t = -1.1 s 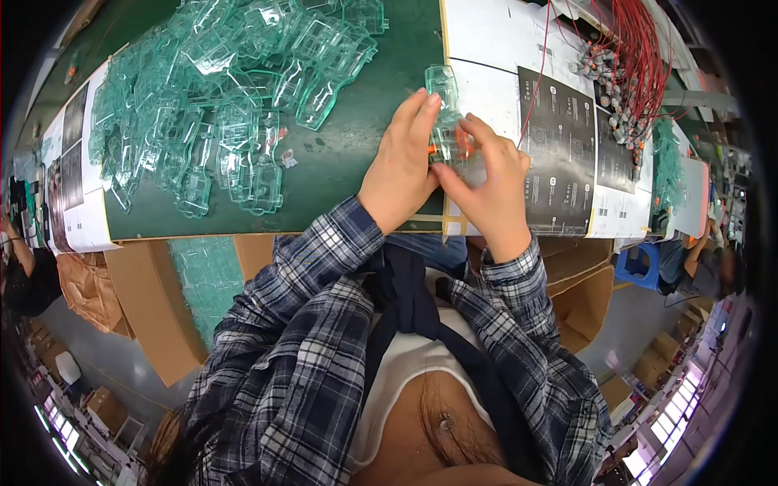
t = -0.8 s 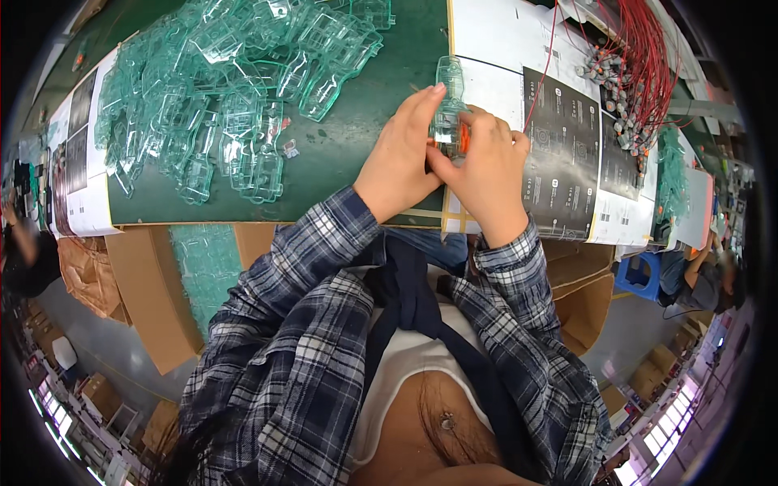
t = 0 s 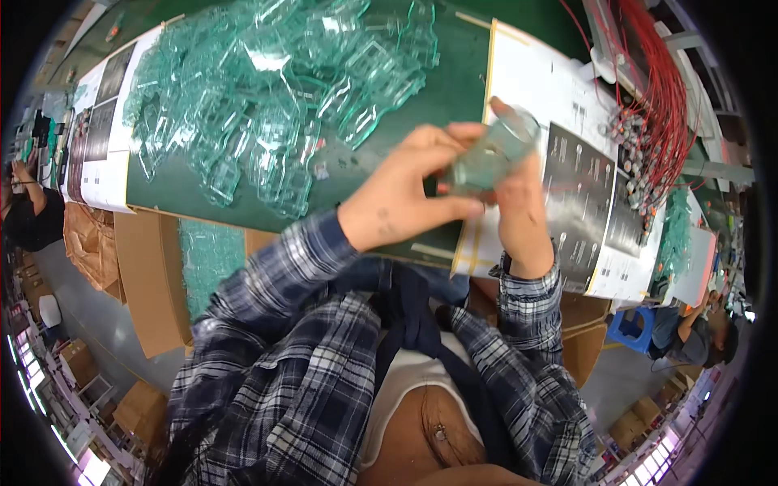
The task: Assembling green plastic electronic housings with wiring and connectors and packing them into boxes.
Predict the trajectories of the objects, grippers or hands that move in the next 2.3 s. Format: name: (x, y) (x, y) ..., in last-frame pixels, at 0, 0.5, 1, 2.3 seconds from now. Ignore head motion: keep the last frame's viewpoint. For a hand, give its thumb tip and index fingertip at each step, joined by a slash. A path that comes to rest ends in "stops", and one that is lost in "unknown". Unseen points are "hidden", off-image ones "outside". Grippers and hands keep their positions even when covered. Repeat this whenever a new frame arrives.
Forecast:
clear green plastic housing with orange part and red wire: (490, 156) outside outside outside
left hand: (469, 199)/(467, 145) outside outside (451, 192)/(462, 179)
right hand: (481, 181)/(480, 123) (543, 104)/(547, 80) (578, 138)/(581, 128) (616, 170)/(619, 173)

